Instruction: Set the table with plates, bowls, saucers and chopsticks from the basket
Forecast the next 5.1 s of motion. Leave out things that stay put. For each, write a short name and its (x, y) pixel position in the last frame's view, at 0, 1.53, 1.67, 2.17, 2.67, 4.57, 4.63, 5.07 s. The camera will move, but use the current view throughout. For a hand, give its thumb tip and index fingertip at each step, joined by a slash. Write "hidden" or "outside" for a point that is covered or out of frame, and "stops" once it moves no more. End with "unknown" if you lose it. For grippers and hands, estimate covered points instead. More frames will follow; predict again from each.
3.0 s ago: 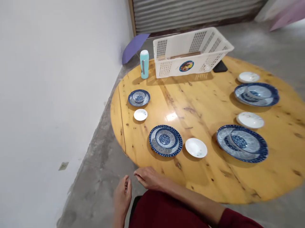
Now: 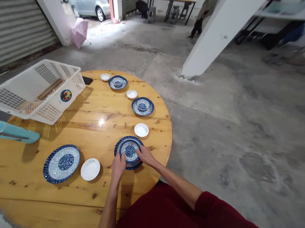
blue patterned bowl: (130, 151) (200, 149) (198, 140) (175, 115) (151, 105) (144, 109) (146, 108) (167, 105)
left hand: (123, 154)/(124, 153) (197, 147)/(193, 150) (194, 138)/(192, 142) (171, 116)/(169, 117) (149, 106)/(146, 109) (144, 108)/(140, 109) (145, 108)/(141, 108) (165, 103)/(160, 104)
right hand: (137, 151)/(135, 153) (209, 146)/(207, 151) (205, 137)/(204, 141) (180, 108)/(179, 112) (155, 97)/(152, 99) (148, 103)/(147, 105) (150, 102)/(149, 104) (170, 97)/(168, 102)

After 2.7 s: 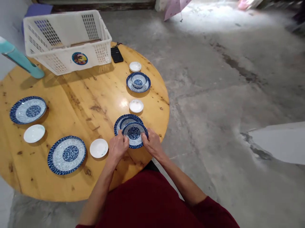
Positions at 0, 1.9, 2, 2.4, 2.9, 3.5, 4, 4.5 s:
blue patterned bowl: (134, 135) (127, 131) (128, 132) (155, 152) (209, 143) (192, 110) (163, 85) (140, 77)
left hand: (124, 137)/(123, 134) (121, 131)/(121, 127) (120, 134)/(121, 128) (147, 150)/(147, 142) unknown
right hand: (143, 133)/(141, 131) (135, 130)/(133, 130) (136, 132)/(134, 132) (163, 150)/(158, 151) (218, 141)/(209, 143) (198, 106)/(192, 111) (168, 81)/(166, 85) (145, 71)/(142, 74)

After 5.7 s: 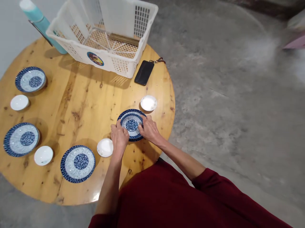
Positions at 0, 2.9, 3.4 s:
blue patterned bowl: (132, 125) (199, 151) (252, 127)
right hand: (140, 123)/(140, 115) (205, 153)/(196, 141) (253, 128)/(235, 123)

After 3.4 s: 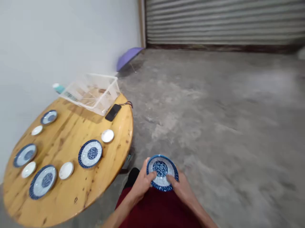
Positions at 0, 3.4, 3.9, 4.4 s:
blue patterned bowl: (162, 172) (79, 102) (83, 103) (83, 103)
right hand: (167, 173)/(163, 165) (82, 103)/(82, 103) (83, 90)/(85, 90) (113, 102)/(114, 104)

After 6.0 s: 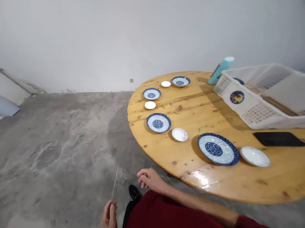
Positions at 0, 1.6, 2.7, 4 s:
blue patterned plate: (181, 81) (181, 81) (181, 81) (173, 75)
left hand: (109, 200)/(109, 199) (105, 97)/(107, 100) (151, 69)/(151, 73) (169, 68)/(169, 70)
right hand: (140, 180)/(136, 180) (122, 101)/(122, 101) (143, 90)/(142, 94) (150, 84)/(149, 89)

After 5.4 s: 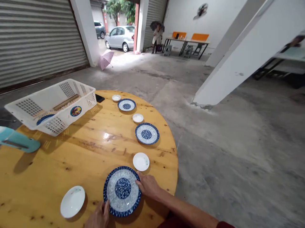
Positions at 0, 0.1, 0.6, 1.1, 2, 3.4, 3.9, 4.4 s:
blue patterned plate: (122, 190) (124, 189) (137, 212) (169, 200) (180, 143) (150, 136) (149, 136) (156, 135)
left hand: (108, 201)/(109, 209) (108, 199)/(109, 203) (119, 221)/(121, 222) (155, 208)/(155, 211) (174, 151)/(178, 155) (147, 144)/(146, 146) unknown
right hand: (138, 182)/(137, 176) (137, 182)/(138, 182) (153, 208)/(152, 211) unknown

